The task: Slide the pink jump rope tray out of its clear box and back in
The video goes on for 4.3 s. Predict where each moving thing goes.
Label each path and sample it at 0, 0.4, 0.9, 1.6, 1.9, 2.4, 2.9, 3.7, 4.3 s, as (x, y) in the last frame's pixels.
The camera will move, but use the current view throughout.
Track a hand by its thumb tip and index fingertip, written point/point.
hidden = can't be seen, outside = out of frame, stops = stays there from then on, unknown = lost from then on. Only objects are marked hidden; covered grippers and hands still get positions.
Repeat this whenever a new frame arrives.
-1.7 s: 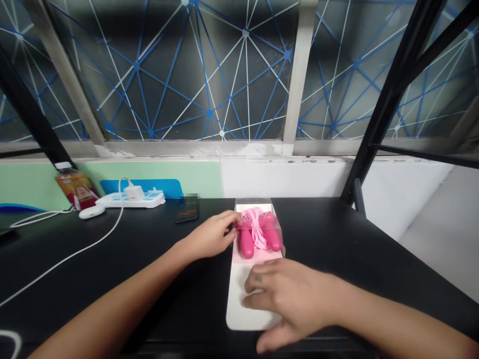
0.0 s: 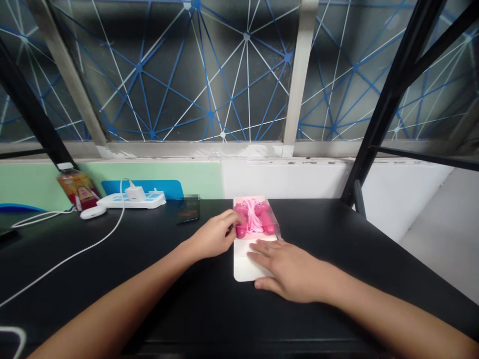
pink and white cardboard tray: (255, 237) (253, 231) (251, 226) stops
clear plastic box: (254, 216) (252, 222) (251, 223) (252, 224) (249, 223) (249, 222) (248, 221) (249, 224) (250, 225)
left hand: (235, 229)/(246, 228) (239, 228)/(244, 229) (235, 234)/(238, 225) (237, 235)/(237, 230) (236, 235)/(236, 230) (237, 234)/(240, 225) (236, 233)/(240, 226) (240, 236)/(242, 228) (233, 240)/(244, 229)
right hand: (259, 288)/(249, 256) (271, 245)/(264, 220) (272, 235)/(267, 226) (274, 238)/(269, 226) (272, 238)/(266, 236) (266, 251)/(262, 241) (267, 255)/(263, 243) (269, 236)/(259, 232) (274, 239)/(260, 233)

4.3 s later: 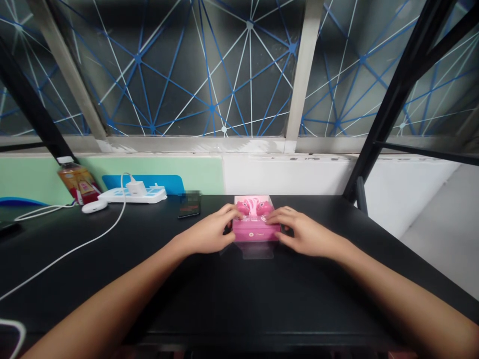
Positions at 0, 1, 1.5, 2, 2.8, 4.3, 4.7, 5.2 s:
pink jump rope: (253, 207) (255, 216) (257, 246) (259, 248) (256, 247) (259, 228) (261, 227) (256, 215)
pink and white cardboard tray: (254, 220) (256, 234) (259, 274) (260, 270) (260, 270) (262, 246) (263, 256) (257, 229)
clear plastic box: (254, 218) (256, 212) (253, 207) (253, 204) (253, 204) (259, 210) stops
left hand: (236, 233)/(248, 223) (243, 226)/(243, 220) (240, 210)/(240, 204) (245, 233)/(240, 229) (241, 239)/(235, 231) (239, 226)/(250, 221) (239, 224)/(249, 219) (239, 226)/(246, 223)
right hand: (279, 233)/(265, 226) (269, 268)/(268, 277) (290, 342)/(266, 326) (274, 236)/(269, 213) (271, 235)/(264, 229) (267, 245)/(252, 235) (267, 337)/(250, 294) (274, 267)/(258, 253)

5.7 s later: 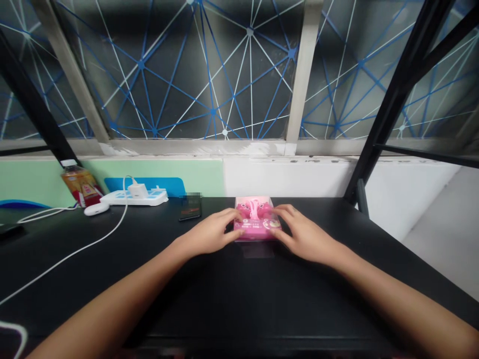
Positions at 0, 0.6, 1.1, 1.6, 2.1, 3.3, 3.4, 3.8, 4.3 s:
pink jump rope: (254, 210) (253, 210) (253, 210) (253, 210) (253, 210) (254, 221) (254, 220) (257, 218) (258, 234)
pink and white cardboard tray: (254, 222) (253, 222) (253, 222) (253, 222) (253, 222) (255, 233) (256, 232) (258, 238) (260, 261)
clear plastic box: (255, 218) (255, 219) (253, 218) (253, 219) (253, 220) (254, 217) (255, 216) (256, 212) (256, 203)
left hand: (244, 235)/(246, 224) (235, 236)/(244, 225) (237, 232)/(245, 223) (240, 229)/(245, 223) (241, 234)/(245, 226) (244, 230)/(248, 222) (244, 231)/(248, 223) (245, 219)/(244, 216) (242, 208)/(240, 208)
right hand: (274, 232)/(268, 214) (280, 238)/(270, 225) (274, 234)/(269, 238) (272, 250)/(266, 240) (273, 232)/(265, 230) (272, 261)/(261, 234) (270, 260)/(262, 248) (275, 280)/(262, 288) (271, 312)/(250, 299)

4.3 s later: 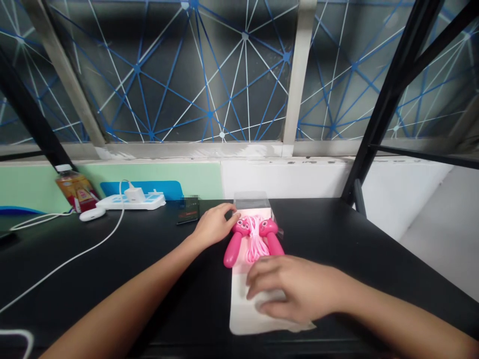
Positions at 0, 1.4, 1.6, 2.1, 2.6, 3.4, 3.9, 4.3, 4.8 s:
pink jump rope: (254, 241) (254, 261) (254, 260) (255, 256) (255, 257) (253, 254) (255, 257) (258, 248) (255, 241)
pink and white cardboard tray: (257, 269) (258, 290) (258, 290) (259, 283) (261, 283) (260, 281) (260, 289) (261, 276) (258, 274)
left hand: (239, 213)/(237, 213) (242, 247)/(235, 242) (241, 247)/(233, 242) (243, 229)/(241, 221) (229, 223)/(237, 214) (232, 226)/(239, 221) stops
right hand: (268, 322)/(247, 309) (266, 249)/(265, 239) (266, 245)/(265, 238) (254, 284)/(241, 258) (257, 285)/(240, 270) (258, 279)/(243, 266) (250, 300)/(240, 271) (250, 277)/(244, 253) (257, 336)/(242, 295)

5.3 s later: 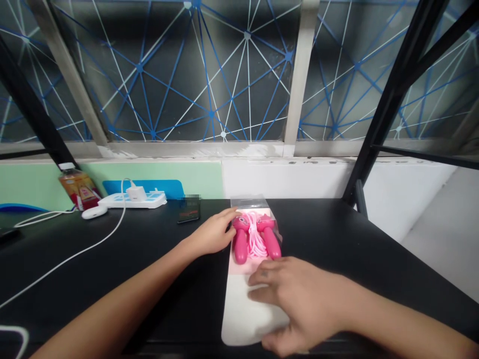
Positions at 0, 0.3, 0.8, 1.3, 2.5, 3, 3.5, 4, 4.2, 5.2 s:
pink jump rope: (255, 236) (255, 235) (257, 228) (256, 226) hidden (254, 220) (253, 223) (252, 214) stops
pink and white cardboard tray: (256, 271) (255, 265) (257, 256) (256, 250) hidden (256, 238) (254, 231) (253, 226) stops
clear plastic box: (251, 212) (252, 212) (254, 218) (254, 219) (253, 217) (255, 217) (253, 221) stops
left hand: (233, 227)/(244, 215) (232, 228)/(246, 217) (235, 229)/(248, 219) (238, 227)/(248, 219) (235, 226)/(245, 219) (235, 228)/(248, 223) (234, 231)/(246, 226) (239, 241)/(246, 225) (237, 238)/(243, 226) (238, 237)/(243, 227)
right hand: (269, 351)/(256, 309) (267, 341)/(250, 293) (271, 321)/(250, 261) (261, 293)/(246, 260) unknown

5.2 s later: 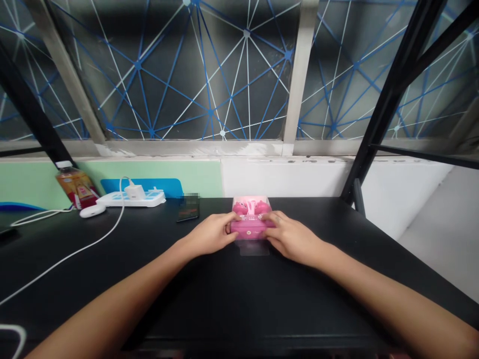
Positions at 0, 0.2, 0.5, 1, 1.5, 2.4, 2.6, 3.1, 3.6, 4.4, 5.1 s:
pink jump rope: (251, 208) (251, 208) (251, 208) (251, 208) (251, 208) (254, 212) (253, 218) (252, 219) (256, 255) (261, 263) (256, 251)
pink and white cardboard tray: (251, 220) (251, 220) (251, 220) (251, 220) (251, 220) (255, 224) (255, 230) (253, 238) (257, 284) (263, 283) (258, 274)
clear plastic box: (251, 218) (252, 220) (253, 221) (252, 219) (254, 221) (254, 220) (253, 218) (253, 215) (250, 205) stops
left hand: (238, 233)/(242, 223) (239, 234)/(243, 223) (241, 232)/(243, 225) (241, 231)/(244, 224) (232, 233)/(245, 224) (241, 225)/(247, 224) (240, 226)/(246, 224) (239, 228)/(244, 223) (239, 211)/(239, 205) (249, 251)/(243, 239) (245, 236)/(241, 226)
right hand: (271, 241)/(266, 241) (269, 257)/(262, 239) (270, 236)/(263, 230) (272, 232)/(261, 221) (279, 235)/(262, 222) (274, 231)/(266, 223) (274, 253)/(264, 220) (264, 271)/(258, 276) outside/(260, 354) (268, 248)/(266, 235) (248, 289)/(239, 255)

